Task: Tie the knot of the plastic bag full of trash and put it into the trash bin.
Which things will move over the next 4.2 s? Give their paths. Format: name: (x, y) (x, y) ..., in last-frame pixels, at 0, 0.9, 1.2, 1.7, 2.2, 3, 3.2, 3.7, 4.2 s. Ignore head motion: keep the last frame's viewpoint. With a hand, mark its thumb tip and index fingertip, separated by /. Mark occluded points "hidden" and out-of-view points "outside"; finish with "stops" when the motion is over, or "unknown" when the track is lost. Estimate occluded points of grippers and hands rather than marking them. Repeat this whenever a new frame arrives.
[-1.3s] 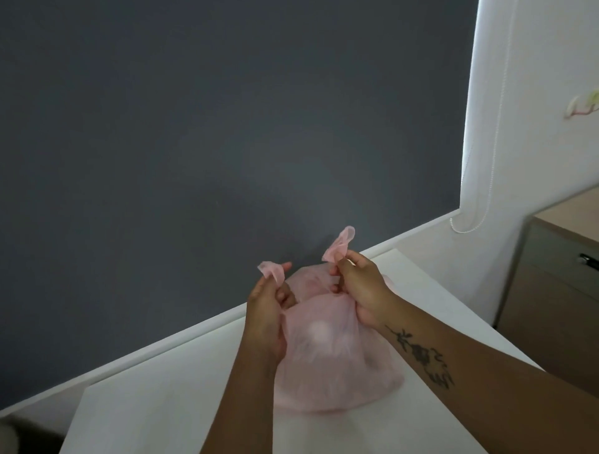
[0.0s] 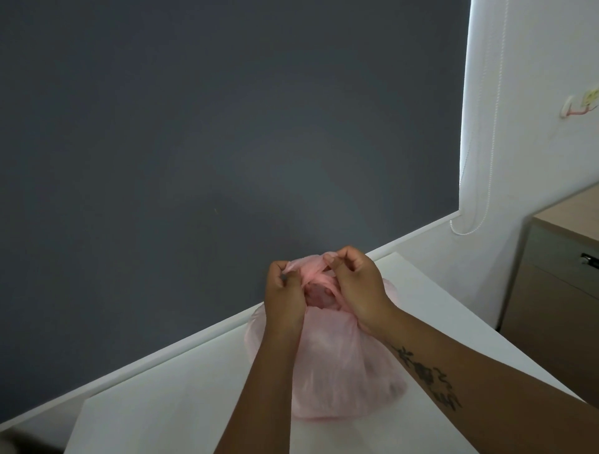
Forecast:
pink plastic trash bag: (332, 346) (325, 353) (325, 354) (325, 352) (322, 345) (312, 330) (312, 332) (384, 329) (590, 288)
left hand: (291, 272)/(298, 269) (277, 261)/(283, 265) (281, 259)/(284, 265) (285, 262)/(289, 268) (278, 269)/(276, 278) (256, 285)/(251, 279) (248, 307)/(266, 310) (324, 299)/(329, 289) (504, 254)/(500, 248)
right hand: (330, 252)/(325, 263) (305, 270)/(303, 266) (312, 286)/(307, 281) (302, 286)/(297, 267) (332, 263)/(331, 268) (290, 308)/(296, 254) (277, 317)/(279, 287) (365, 296)/(378, 300) (562, 254)/(585, 258)

